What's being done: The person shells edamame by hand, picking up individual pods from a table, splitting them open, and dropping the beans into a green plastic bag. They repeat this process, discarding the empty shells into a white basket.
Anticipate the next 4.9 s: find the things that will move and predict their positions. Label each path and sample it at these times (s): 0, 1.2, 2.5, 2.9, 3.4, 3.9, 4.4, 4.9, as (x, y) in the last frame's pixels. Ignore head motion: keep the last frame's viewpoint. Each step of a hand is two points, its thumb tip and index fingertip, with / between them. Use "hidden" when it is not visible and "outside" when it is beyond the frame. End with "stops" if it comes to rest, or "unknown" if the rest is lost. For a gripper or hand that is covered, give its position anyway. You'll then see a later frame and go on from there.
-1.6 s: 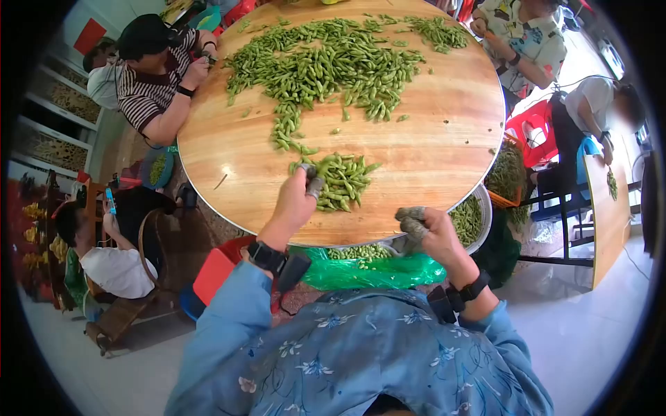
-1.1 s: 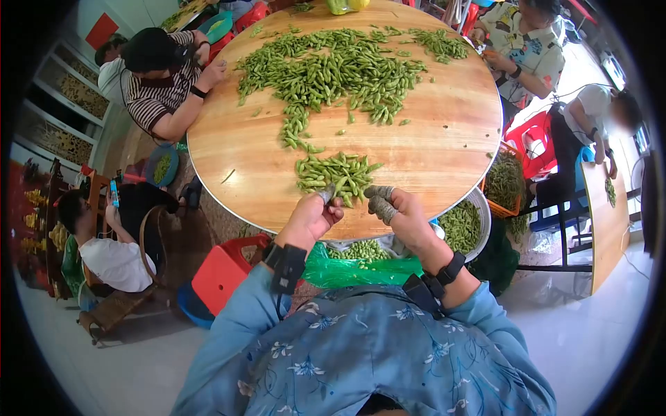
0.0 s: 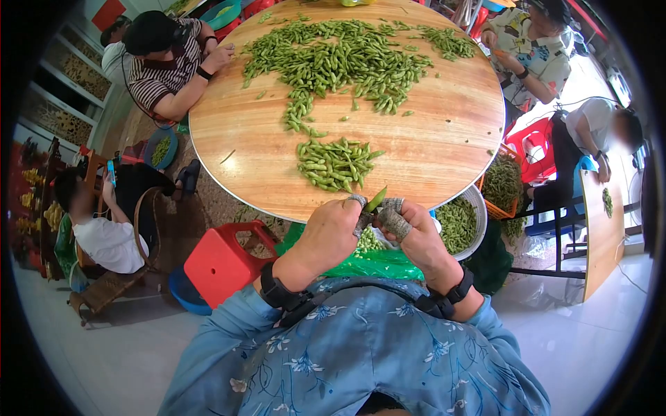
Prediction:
green edamame pod: (376, 200) (376, 199) (366, 218) hidden hidden hidden hidden hidden
green edamame pod: hidden hidden hidden hidden hidden (383, 196) (386, 210) (386, 212)
left hand: (351, 222)/(359, 204) (374, 208)/(373, 201) (366, 224)/(370, 219) (360, 194)/(363, 188) (366, 162)/(366, 162) (376, 194)/(375, 204) (380, 209)/(376, 220) (380, 220)/(379, 217)
right hand: (383, 219)/(376, 215) (383, 209)/(379, 209) (382, 228)/(381, 224) (464, 231)/(467, 227) (422, 206)/(420, 204) (397, 201)/(389, 206) (393, 213)/(388, 218) (396, 218)/(390, 220)

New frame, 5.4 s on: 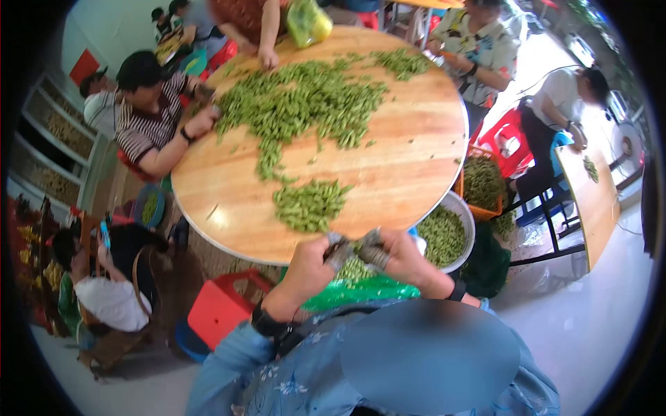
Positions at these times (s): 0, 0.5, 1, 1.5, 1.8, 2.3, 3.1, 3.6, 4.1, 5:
green edamame pod: (356, 246) (357, 245) (358, 243) (359, 233) (365, 234) (363, 236) (352, 243) (356, 244) (351, 255) hidden
left hand: (347, 251)/(348, 242) (343, 248)/(351, 244) (331, 242)/(339, 231) (353, 249)/(351, 241) (349, 256)/(352, 245) (347, 258)/(349, 250) (352, 253)/(353, 249) (349, 251)/(352, 252) (349, 261)/(354, 257) (281, 205)/(283, 201)
right hand: (362, 253)/(363, 254) (367, 258)/(369, 253) (372, 240)/(370, 243) (378, 234)/(373, 236) (373, 246)/(369, 248) (366, 244)/(366, 249) (362, 251)/(367, 253) (361, 250)/(362, 255) (361, 260)/(363, 258) (392, 232)/(390, 228)

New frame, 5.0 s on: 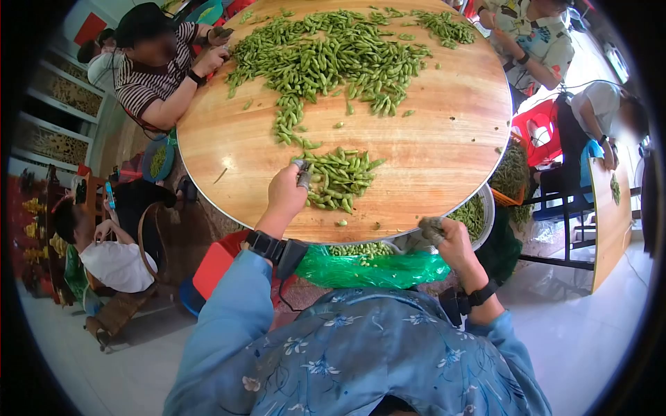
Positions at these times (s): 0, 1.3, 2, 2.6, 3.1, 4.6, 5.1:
green edamame pod: hidden (376, 251) (374, 252) (380, 249) (377, 256) (387, 241) (381, 244)
left hand: (300, 179)/(302, 174) (366, 266)/(380, 228) (364, 256)/(362, 252) (371, 265)/(377, 257) (372, 261)/(379, 261) (364, 244)/(368, 233) (382, 249)/(382, 240)
right hand: (427, 229)/(424, 223) (384, 260)/(378, 263) (384, 266)/(377, 262) (393, 257)/(385, 258) (389, 258)/(384, 261) (403, 242)/(395, 247) (393, 252)/(396, 251)

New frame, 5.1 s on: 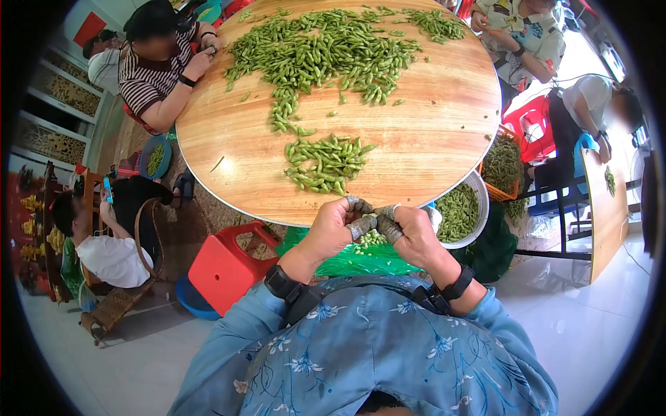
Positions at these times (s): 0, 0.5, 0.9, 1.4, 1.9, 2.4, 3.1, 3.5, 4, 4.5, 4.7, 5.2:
green edamame pod: (371, 216) (372, 210) (370, 211) (378, 214) (387, 217) (385, 222) (402, 210) hidden hidden hidden hidden hidden
left hand: (373, 220)/(372, 212) (365, 214)/(368, 210) (370, 216)/(370, 206) (368, 222)/(368, 215) (363, 226)/(366, 218) (368, 224)/(371, 229) (364, 226)/(373, 224) (361, 216)/(372, 216) (370, 217)/(368, 214) (371, 219)/(369, 215) (373, 219)/(370, 216) (373, 221)/(371, 209)
right hand: (383, 223)/(387, 223) (384, 212)/(376, 218) (383, 219)/(386, 220) (382, 235)/(382, 230) (406, 204)/(399, 216) (391, 220)/(385, 218) (403, 211)/(400, 212) (459, 211)/(460, 206) (389, 233)/(388, 214) (391, 235)/(386, 218) (393, 234)/(388, 218) (387, 220)/(385, 215)

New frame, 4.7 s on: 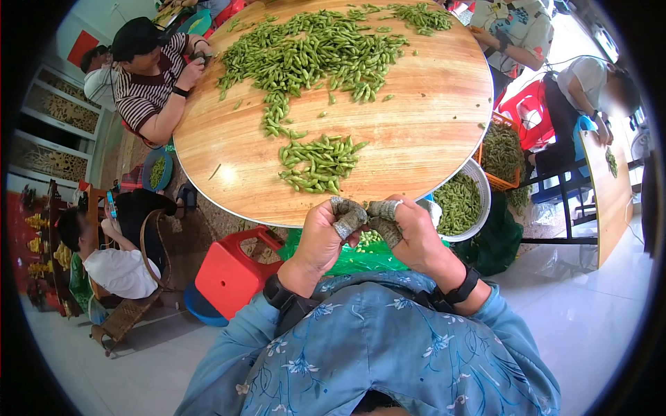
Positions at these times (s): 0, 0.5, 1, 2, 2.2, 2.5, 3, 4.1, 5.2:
left hand: (360, 214)/(358, 211) (362, 216)/(360, 205) (359, 217)/(360, 208) (359, 224)/(355, 203) (361, 221)/(357, 207) (366, 227)/(365, 212) (322, 184)/(322, 174) (353, 222)/(354, 211) (348, 239)/(351, 231)
right hand: (382, 228)/(375, 212) (376, 214)/(374, 210) (378, 222)/(372, 205) (370, 216)/(367, 215) (369, 218)/(367, 215) (375, 222)/(374, 222) (460, 209)/(463, 208) (373, 210)/(364, 203) (379, 226)/(370, 227)

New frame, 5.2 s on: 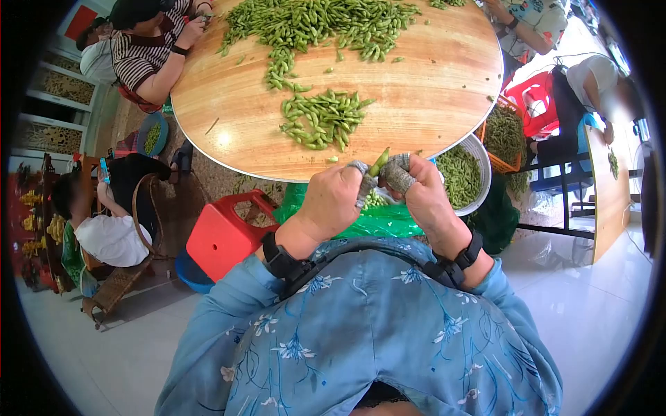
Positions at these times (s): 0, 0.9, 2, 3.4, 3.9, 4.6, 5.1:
left hand: (354, 188)/(359, 178) (353, 156)/(363, 172) (360, 167)/(363, 159) (367, 184)/(367, 174) (376, 184)/(369, 177) (368, 184)/(369, 175) (379, 179)/(372, 177)

